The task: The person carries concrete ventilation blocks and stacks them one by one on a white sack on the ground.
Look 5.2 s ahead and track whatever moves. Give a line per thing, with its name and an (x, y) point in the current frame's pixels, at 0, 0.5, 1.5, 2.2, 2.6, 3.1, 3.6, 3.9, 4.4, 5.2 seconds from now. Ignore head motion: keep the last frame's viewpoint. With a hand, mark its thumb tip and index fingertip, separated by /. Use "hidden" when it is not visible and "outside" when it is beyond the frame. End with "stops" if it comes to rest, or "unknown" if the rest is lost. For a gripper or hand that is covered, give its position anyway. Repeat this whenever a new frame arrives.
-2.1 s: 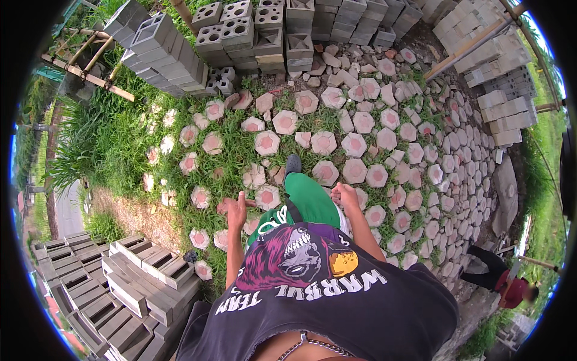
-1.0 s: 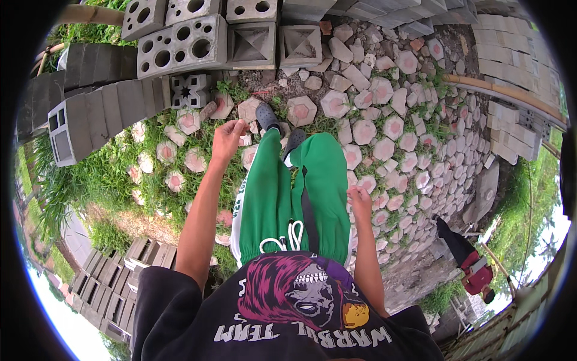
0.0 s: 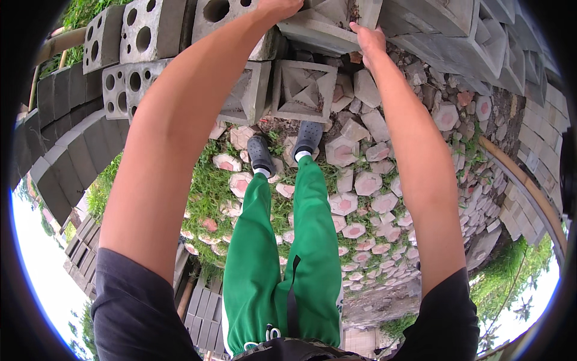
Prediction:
beige-gray square concrete ventilation block: (329, 20) (327, 95) (198, 334) (193, 324) (203, 322) (227, 341) (248, 351) (262, 354) (276, 358) (304, 358)
left hand: outside (295, 112)/(277, 103) (210, 323)/(215, 306) (218, 322)/(209, 306) (232, 328)/(227, 314) (254, 341)/(248, 329) (273, 350)/(267, 339) (284, 351)/(278, 341) (296, 356)/(291, 348) (320, 354)/(315, 348)
right hand: (350, 26)/(364, 25) (356, 129)/(361, 105) (224, 319)/(202, 295) (161, 296)/(176, 288) (183, 290)/(190, 287) (206, 322)/(213, 316) (229, 337)/(236, 332) (246, 343)/(254, 337) (264, 349)/(269, 342) (292, 353)/(296, 346)

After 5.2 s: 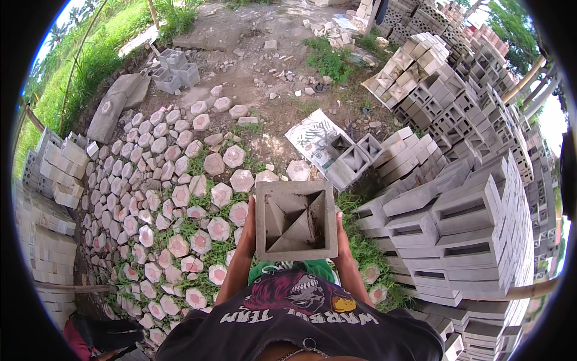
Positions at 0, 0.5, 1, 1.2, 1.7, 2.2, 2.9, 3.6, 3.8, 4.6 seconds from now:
beige-gray square concrete ventilation block: (296, 220) (303, 128) (301, 82) (300, 72) (309, 49) (334, 42) (356, 67) (337, 112) (337, 126) (343, 142)
left hand: (249, 201)/(269, 200) (260, 126)/(274, 131) unknown
right hand: (341, 213)/(323, 216) (336, 132)/(319, 141) (313, 99)/(310, 99) (313, 86)/(312, 86) (318, 63)/(320, 66) (339, 57)/(340, 60) (341, 74)/(343, 87) (321, 111)/(317, 125) (321, 128)/(319, 140) (329, 144)/(329, 154)

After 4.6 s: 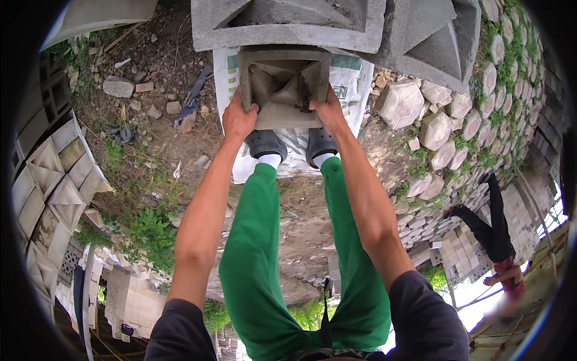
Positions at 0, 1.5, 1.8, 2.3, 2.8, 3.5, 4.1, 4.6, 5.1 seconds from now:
beige-gray square concrete ventilation block: (284, 88) (297, 100) (297, 100) hidden hidden hidden hidden hidden hidden
left hand: (254, 107)/(240, 92) (280, 184)/(277, 200) (393, 311)/(377, 299) (471, 320)/(452, 311) (526, 311)/(524, 301) unknown
right hand: (311, 106)/(318, 79) (342, 189)/(323, 188) (402, 289)/(379, 294) (458, 291)/(446, 290) (513, 289)/(508, 287) (552, 260)/(546, 261) unknown

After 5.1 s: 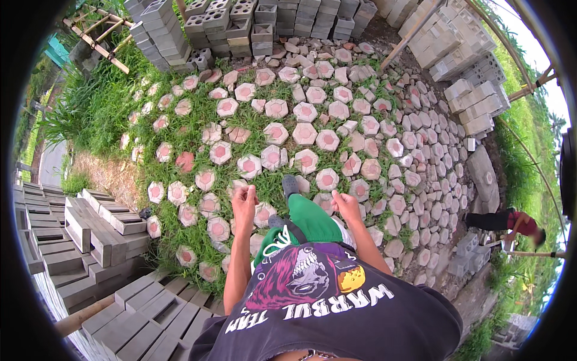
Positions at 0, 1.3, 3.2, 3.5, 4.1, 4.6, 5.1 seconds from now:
gray square concrete ventilation block with white flecks: (265, 13) (265, 13) (267, 15) (268, 17) (260, 17) (229, 33) (186, 58)
left hand: (252, 187)/(255, 190) (214, 46)/(218, 53) (260, 18)/(257, 22) (261, 19)/(260, 26) (239, 29)/(250, 29) (214, 48)/(219, 44) (183, 75)/(184, 76)
right hand: (334, 193)/(333, 204) (287, 63)/(287, 71) (272, 21)/(275, 22) (278, 25)/(281, 28) (276, 18)/(275, 20) (233, 24)/(234, 32) (182, 53)/(186, 62)

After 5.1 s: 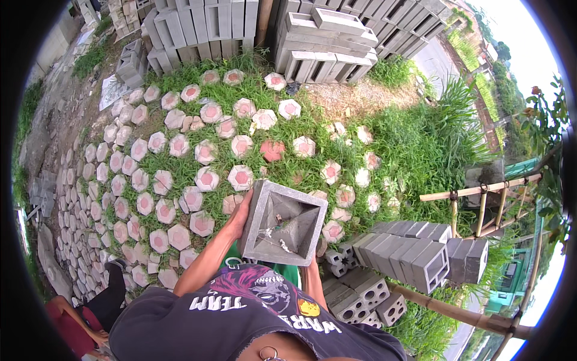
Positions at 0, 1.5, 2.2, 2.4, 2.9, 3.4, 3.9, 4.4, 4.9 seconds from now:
gray square concrete ventilation block with white flecks: (284, 224) (198, 67) (141, 41) (125, 44) (101, 58) (83, 63) (72, 69) (63, 68) (66, 58)
left hand: (252, 192)/(266, 199) (173, 103)/(189, 103) (126, 85)/(138, 81) (116, 84)/(130, 83) (96, 93)/(107, 87) (75, 95)/(82, 90) (68, 93)/(76, 90) (62, 85)/(71, 86) (65, 71)/(69, 79)
right hand: (309, 232)/(300, 227) (229, 68)/(224, 77) (167, 40)/(165, 57) (156, 41)/(153, 56) (130, 49)/(130, 63) (102, 58)/(103, 71) (92, 60)/(92, 72) (85, 56)/(85, 67) (85, 55)/(85, 62)

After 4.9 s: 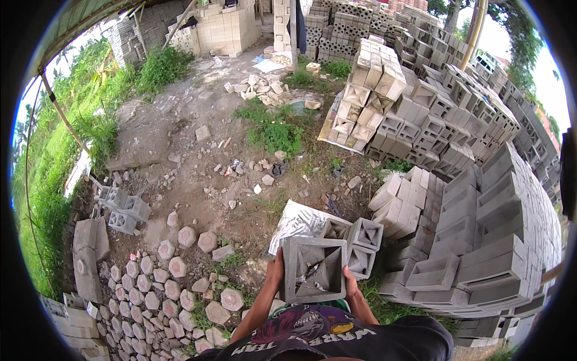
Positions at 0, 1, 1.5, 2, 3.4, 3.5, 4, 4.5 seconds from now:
gray square concrete ventilation block with white flecks: (315, 269) (339, 202) (329, 217) (326, 220) (329, 230) (331, 231) (327, 230) (321, 232)
left hand: (279, 248)/(280, 264) (336, 169)/(337, 183) (347, 190)/(339, 204) (348, 199)/(335, 209) (333, 220)/(335, 219) (334, 221)/(336, 219) (336, 217)/(329, 223) (326, 221)/(321, 225)
right hand: (346, 264)/(332, 264) (343, 216)/(347, 215) (322, 228)/(330, 234) (317, 231)/(320, 236) (324, 238)/(326, 244) (326, 238)/(328, 244) (326, 248)/(323, 242) (320, 244)/(319, 239)

